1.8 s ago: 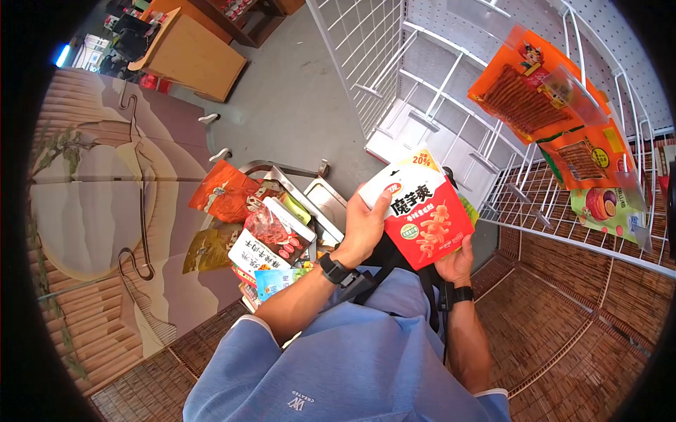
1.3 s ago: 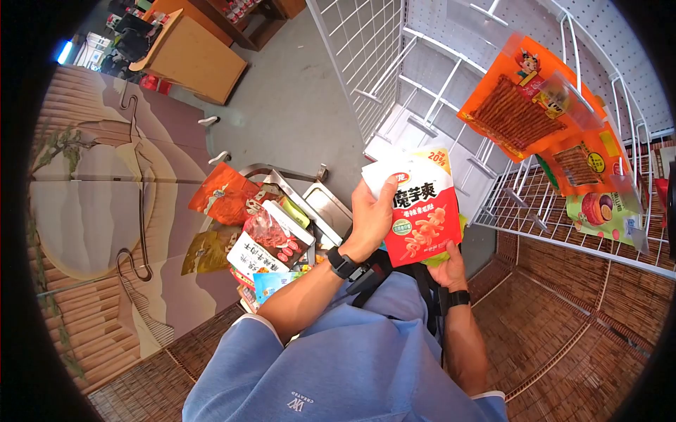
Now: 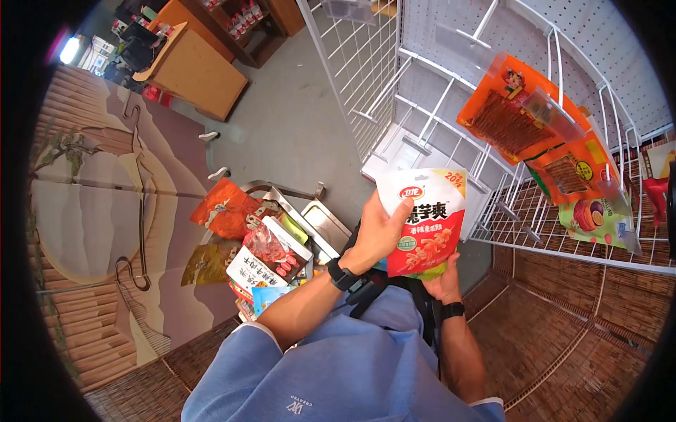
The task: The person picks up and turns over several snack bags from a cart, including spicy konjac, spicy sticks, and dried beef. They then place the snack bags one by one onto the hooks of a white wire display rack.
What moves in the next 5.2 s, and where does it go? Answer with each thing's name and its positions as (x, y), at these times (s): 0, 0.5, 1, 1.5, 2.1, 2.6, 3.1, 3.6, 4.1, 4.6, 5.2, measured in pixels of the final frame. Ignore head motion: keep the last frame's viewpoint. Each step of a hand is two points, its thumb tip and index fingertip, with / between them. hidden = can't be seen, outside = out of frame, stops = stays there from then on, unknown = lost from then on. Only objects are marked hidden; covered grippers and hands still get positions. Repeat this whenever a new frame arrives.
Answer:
red and white konjac snack bag: (423, 219) (413, 142) (450, 119) (454, 92) (457, 67) stops
blue and green prune bag: hidden (411, 241) (410, 239) (411, 240) (429, 227) (442, 223) (411, 203) (373, 97) (380, 61) (380, 50) (378, 52)
left hand: (411, 201)/(406, 188) (400, 124)/(395, 110) (446, 85)/(439, 71) (454, 56)/(447, 47) (395, 176)/(394, 174) (404, 222)/(425, 218) (390, 205)/(394, 203) (341, 95)/(347, 89) (345, 52)/(354, 52) (354, 55)/(352, 59) (342, 232)/(339, 228)

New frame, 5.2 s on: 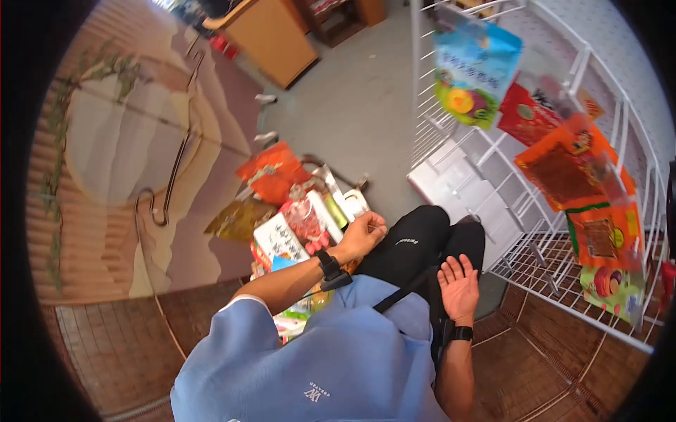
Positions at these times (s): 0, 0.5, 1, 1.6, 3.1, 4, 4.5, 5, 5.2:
blue and green prune bag: (296, 287) (296, 287) (305, 284) (296, 277) (320, 238) (414, 260) (423, 257) stops
white dried beef bags: (297, 229) (297, 229) (297, 229) (297, 229) (333, 208) (429, 233) (435, 228) stops
left hand: (383, 228)/(381, 224) (289, 234)/(270, 219) (290, 263)/(271, 258) (278, 258)/(273, 260) (303, 225)/(301, 215) (399, 233)/(393, 230) (403, 244)/(394, 227) (390, 232)/(386, 222) (386, 236)/(384, 229)

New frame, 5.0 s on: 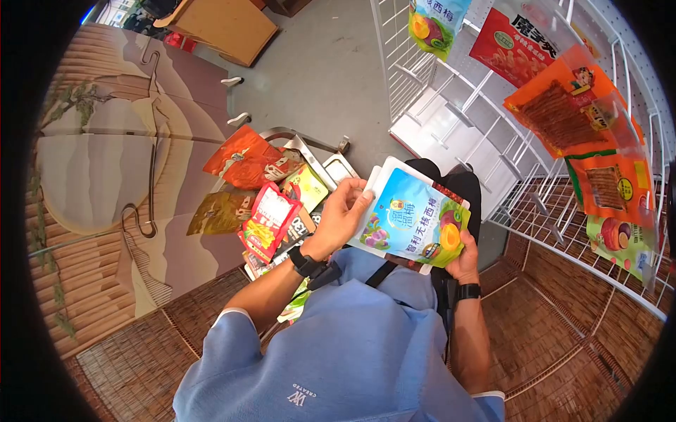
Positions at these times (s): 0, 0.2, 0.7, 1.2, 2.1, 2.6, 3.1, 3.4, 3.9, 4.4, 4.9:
white dried beef bags: (417, 185) (419, 184) (410, 187) (409, 188) (395, 223) (391, 226) (392, 227) (392, 227) (393, 226) (393, 227) (401, 228)
left hand: (374, 198)/(368, 187) (371, 203)/(367, 195) (365, 207)/(362, 190) (371, 204)/(362, 191) (366, 208)/(364, 207) (360, 202)/(359, 207) (360, 206)/(356, 203) (361, 207)/(357, 201) (365, 210)/(361, 202) (367, 210)/(362, 203) (366, 201)/(360, 196)
right hand: (464, 230)/(448, 215) (466, 231)/(448, 215) (462, 238)/(451, 212) (456, 236)/(449, 213) (454, 227)/(451, 206) (454, 228)/(457, 202) (452, 227)/(448, 206) stops

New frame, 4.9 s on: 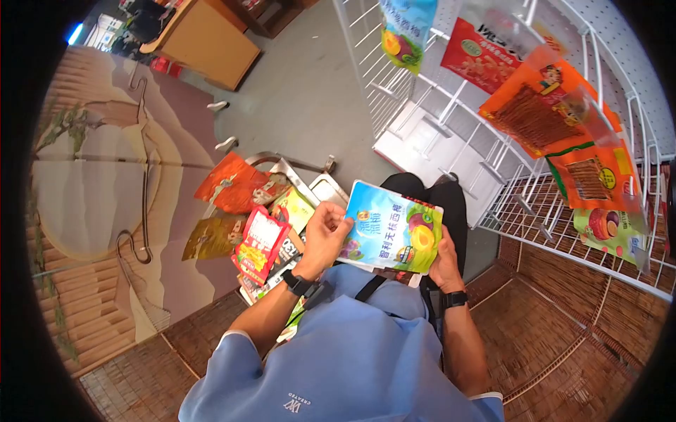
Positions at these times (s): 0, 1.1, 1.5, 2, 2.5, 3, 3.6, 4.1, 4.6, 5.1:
blue and green prune bag: (391, 229) (415, 215) (411, 218) (410, 216) (401, 212) (397, 213) (394, 209) (394, 215) (368, 206) (371, 119)
white dried beef bags: (388, 243) (408, 224) (402, 224) (388, 227) (395, 232) (397, 219) (401, 211) (405, 206) (412, 213) (398, 218)
left hand: (350, 219)/(343, 215) (366, 205)/(366, 196) (390, 236)/(372, 216) (376, 234)/(354, 221) (386, 233)/(380, 226) (381, 228)/(383, 227) (378, 229)/(376, 227) (374, 233)/(373, 225) (342, 214)/(345, 205) (345, 117)/(350, 113)
right hand: (446, 241)/(429, 220) (463, 237)/(442, 217) (451, 235)/(442, 218) (453, 232)/(445, 216) (446, 231)/(438, 217) (446, 233)/(438, 220) (437, 238)/(447, 216) (437, 236)/(444, 218) (435, 235)/(435, 220) (435, 236)/(434, 219)

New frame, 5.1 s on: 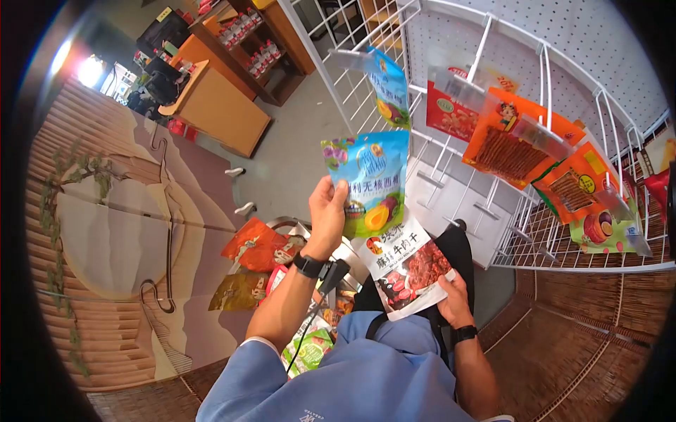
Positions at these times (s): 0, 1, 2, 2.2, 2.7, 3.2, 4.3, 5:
blue and green prune bag: (369, 183) (380, 114) (378, 84) stops
left hand: (346, 183)/(351, 179) (349, 105)/(355, 106) (384, 239)/(379, 241) (377, 251)/(375, 246) (381, 245)/(374, 249) (382, 253)/(381, 244) (382, 245)/(380, 240) (381, 246)/(380, 240)

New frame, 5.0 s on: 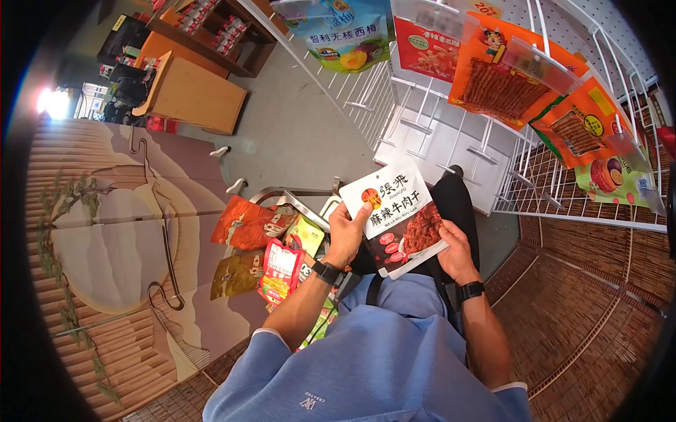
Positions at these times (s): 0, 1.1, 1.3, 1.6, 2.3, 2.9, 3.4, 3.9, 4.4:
white dried beef bags: (396, 218) (394, 220) (394, 220) (396, 217) (411, 103) (421, 77) (416, 79) (423, 50) (428, 47)
left hand: (369, 205)/(369, 198) (367, 204)/(368, 197) (367, 203)/(367, 197) (369, 198)/(368, 190) (388, 75)/(383, 57) (405, 34)/(403, 26) (397, 37)/(396, 27) (410, 19)/(401, 15) (378, 186)/(370, 173)

